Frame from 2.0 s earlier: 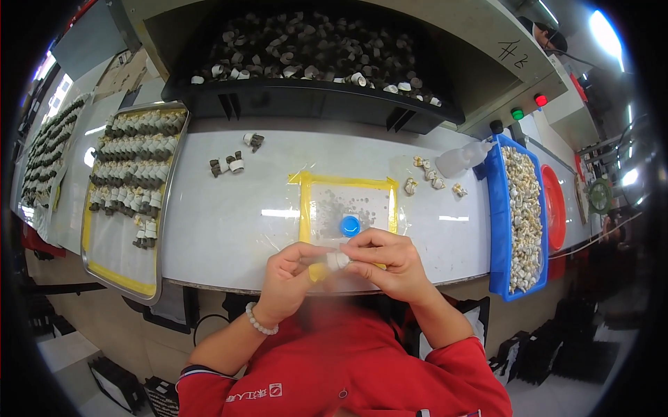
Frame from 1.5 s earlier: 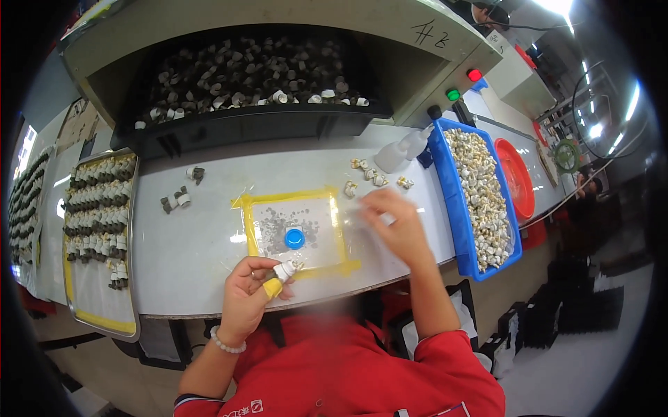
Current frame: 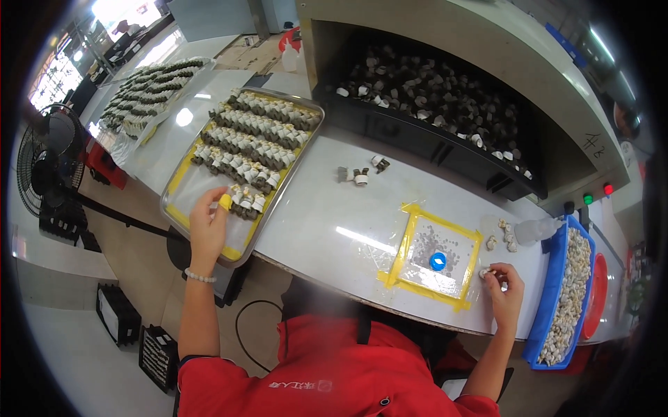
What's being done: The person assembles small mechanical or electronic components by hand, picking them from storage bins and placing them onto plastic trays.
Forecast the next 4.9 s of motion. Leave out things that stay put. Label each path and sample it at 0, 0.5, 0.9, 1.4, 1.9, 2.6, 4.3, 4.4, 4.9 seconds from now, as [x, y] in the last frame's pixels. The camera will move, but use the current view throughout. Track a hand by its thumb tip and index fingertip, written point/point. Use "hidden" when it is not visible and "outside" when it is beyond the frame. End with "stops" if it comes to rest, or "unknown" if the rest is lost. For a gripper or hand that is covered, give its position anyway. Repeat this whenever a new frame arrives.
dark figurine legs with white top: [344, 174] [347, 173] [374, 236] [413, 277] [415, 281] [416, 290] [228, 196] stops
white and gold figurine torso: [486, 272] [484, 276] [479, 278] [442, 260] [445, 262] [428, 289] [233, 188] stops
white and gold figurine torso: [511, 246] [511, 246] [511, 246] [511, 246] [511, 246] [511, 246] [507, 256] [507, 256] [500, 261]
left hand: [228, 207]/[226, 192] [340, 193]/[349, 173] [373, 247]/[374, 227] [410, 290]/[416, 268] [409, 296]/[416, 274] [402, 297]/[415, 285] [221, 202]/[222, 194] [223, 203]/[223, 198] [290, 212]/[296, 187]
right hand: [489, 277]/[492, 268] [484, 284]/[487, 270] [478, 285]/[481, 275] [442, 269]/[441, 257] [442, 272]/[445, 256] [427, 296]/[427, 281] [506, 264]/[510, 254] [506, 264]/[510, 254] [499, 269]/[503, 257]

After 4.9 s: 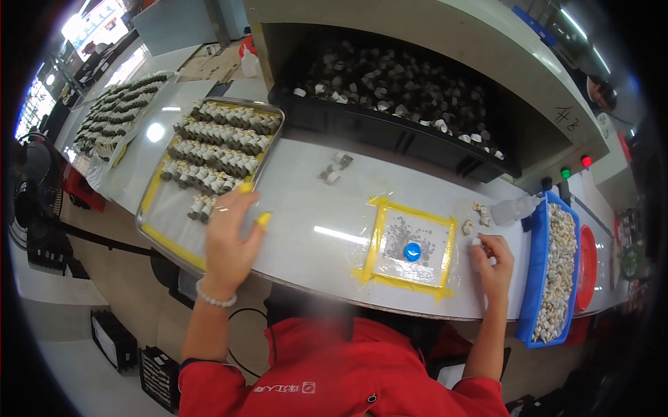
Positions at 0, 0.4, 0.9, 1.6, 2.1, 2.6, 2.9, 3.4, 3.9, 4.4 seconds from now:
dark figurine legs with white top: [331, 174] [325, 188] [361, 245] [388, 264] [388, 270] [365, 269] [204, 206] [185, 208] stops
white and gold figurine torso: [477, 243] [425, 251] [414, 250] [407, 263] [399, 270] [379, 268] [211, 198] [189, 200] stops
white and gold figurine torso: [468, 226] [468, 226] [468, 226] [468, 226] [468, 226] [468, 226] [468, 226] [468, 234] [461, 246] [455, 250]
left hand: [253, 219]/[254, 194] [316, 197]/[325, 179] [356, 248]/[363, 235] [379, 268]/[384, 256] [380, 274]/[384, 263] [360, 277]/[363, 259] [202, 224]/[194, 206] [180, 217]/[178, 210] [297, 208]/[294, 181] [340, 174]/[344, 159]
right hand: [477, 251]/[479, 239] [429, 260]/[428, 246] [418, 256]/[416, 244] [412, 269]/[407, 253] [406, 278]/[401, 261] [456, 247]/[452, 234] [478, 234]/[473, 221] [475, 239]/[476, 231] [467, 254]/[467, 244] [457, 258]/[460, 246]

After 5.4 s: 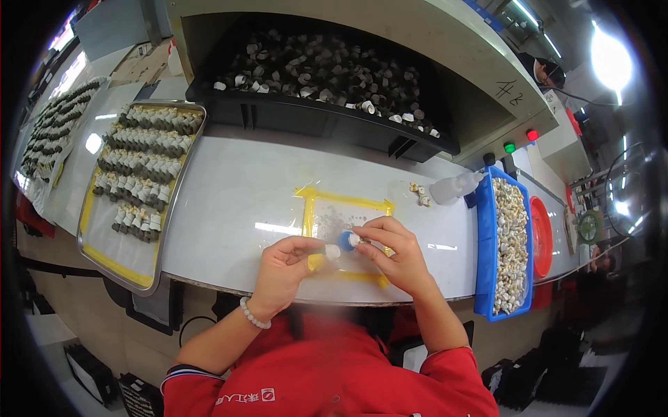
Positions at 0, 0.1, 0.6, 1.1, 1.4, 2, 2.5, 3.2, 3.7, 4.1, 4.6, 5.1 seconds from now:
dark figurine legs with white top: [328, 251] [329, 252] [330, 258] [316, 258] [157, 212] [113, 220] [113, 222] hidden hidden hidden hidden hidden
white and gold figurine torso: [355, 240] [354, 243] [341, 256] [331, 255] [168, 203] [115, 209] [116, 212] hidden hidden hidden hidden hidden
white and gold figurine torso: [424, 200] [424, 200] [424, 200] [424, 200] [421, 212] [415, 233] [411, 232] [408, 233] hidden hidden hidden [414, 234]
left hand: [319, 256]/[321, 243] [320, 258]/[322, 244] [320, 262]/[323, 252] [309, 265]/[308, 250] [155, 230]/[144, 205] [112, 227]/[109, 213] [110, 230]/[109, 219] [316, 80]/[309, 50] [349, 65]/[339, 39] [338, 72]/[330, 46] [322, 67]/[320, 44] [330, 58]/[323, 49]
right hand: [360, 248]/[356, 232] [360, 251]/[355, 233] [350, 263]/[342, 246] [389, 231]/[384, 214] [423, 199]/[418, 185] [421, 243]/[422, 230] [419, 240]/[420, 228] [404, 241]/[408, 228] [402, 240]/[401, 230] [393, 236]/[398, 228] [388, 236]/[394, 227] [396, 242]/[398, 233]

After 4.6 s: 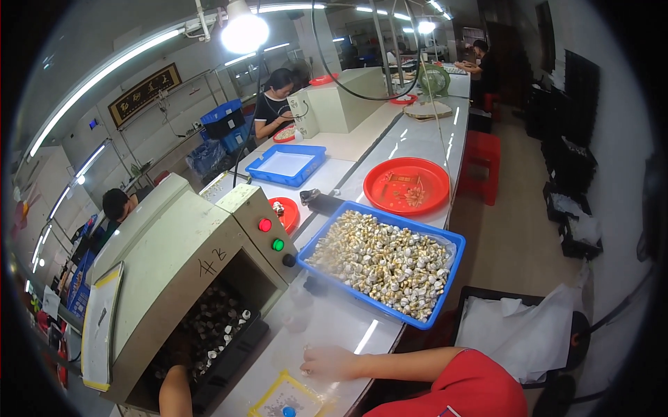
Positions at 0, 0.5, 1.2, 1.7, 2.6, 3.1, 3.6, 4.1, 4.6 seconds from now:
white and gold figurine torso: hidden [308, 368] [305, 373] [304, 375] [300, 381] [277, 414] [276, 416] [276, 413] outside
handful of dark figurine legs: hidden hidden [192, 345] [227, 415] outside stops
left hand: [192, 330]/[175, 319] [184, 328]/[177, 325] [200, 347]/[189, 338] outside/[233, 413] outside outside outside outside outside
right hand: [312, 376]/[308, 369] [318, 374]/[313, 369] [319, 372]/[311, 366] [321, 373]/[314, 366] [322, 372]/[312, 367] [302, 405]/[291, 404] [301, 404]/[291, 405] [299, 404]/[288, 402] [296, 416]/[284, 414]

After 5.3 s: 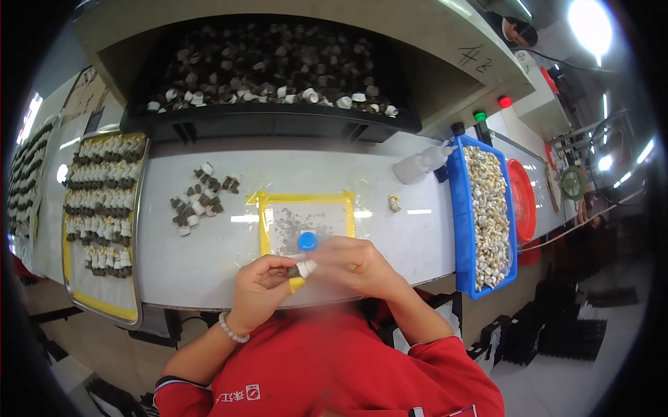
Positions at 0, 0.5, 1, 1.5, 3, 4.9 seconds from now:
white and gold figurine torso: [310, 266] [114, 245] [85, 260] hidden hidden hidden
white and gold figurine torso: [395, 203] [398, 201] [382, 208] [379, 220] [320, 243] [275, 273]
dark figurine legs with white top: [297, 270] [111, 261] [84, 270] hidden hidden hidden
dark figurine legs with white top: [183, 226] [183, 226] [183, 226] [183, 226] [295, 265] [260, 278]
left hand: [296, 284]/[295, 263] [117, 280]/[101, 261] [84, 281]/[76, 266] [105, 275]/[91, 253] [291, 276]/[288, 256] [259, 296]/[244, 272]
right hand: [328, 266]/[316, 255] [399, 209]/[395, 191] [384, 216]/[389, 205] [383, 228]/[382, 212] [322, 251]/[317, 237] [468, 182]/[478, 172]

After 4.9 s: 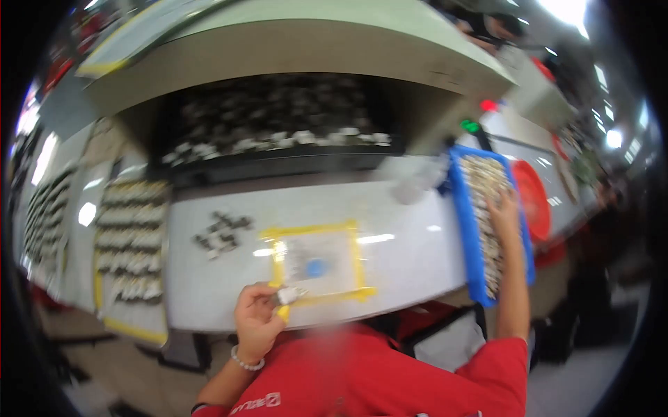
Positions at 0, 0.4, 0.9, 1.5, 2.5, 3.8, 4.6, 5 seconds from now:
white and gold figurine torso: [295, 293] [98, 284] [113, 281] hidden hidden hidden hidden hidden
dark figurine legs with white top: [282, 297] [98, 295] [114, 290] hidden hidden hidden hidden hidden
handful of white and gold torsos: hidden hidden hidden [519, 194] [408, 232] [408, 232] [394, 224] [394, 219]
handful of white and gold torsos: hidden hidden hidden hidden hidden [507, 214] [405, 217] [407, 213]
dark figurine legs with white top: hidden hidden hidden hidden hidden [276, 271] [294, 284] [303, 283]
left hand: [282, 314]/[267, 292] [104, 301]/[93, 293] [122, 300]/[112, 287] [130, 298]/[116, 278] [241, 244]/[246, 230] [276, 278]/[273, 256] [285, 290]/[292, 268] [291, 294]/[303, 275]
right hand: [482, 195]/[491, 183] [498, 191]/[506, 183] [502, 191]/[510, 185] [514, 192]/[515, 189] [427, 242]/[444, 211] [503, 213]/[508, 209] [387, 236]/[392, 215] [389, 258]/[384, 245]

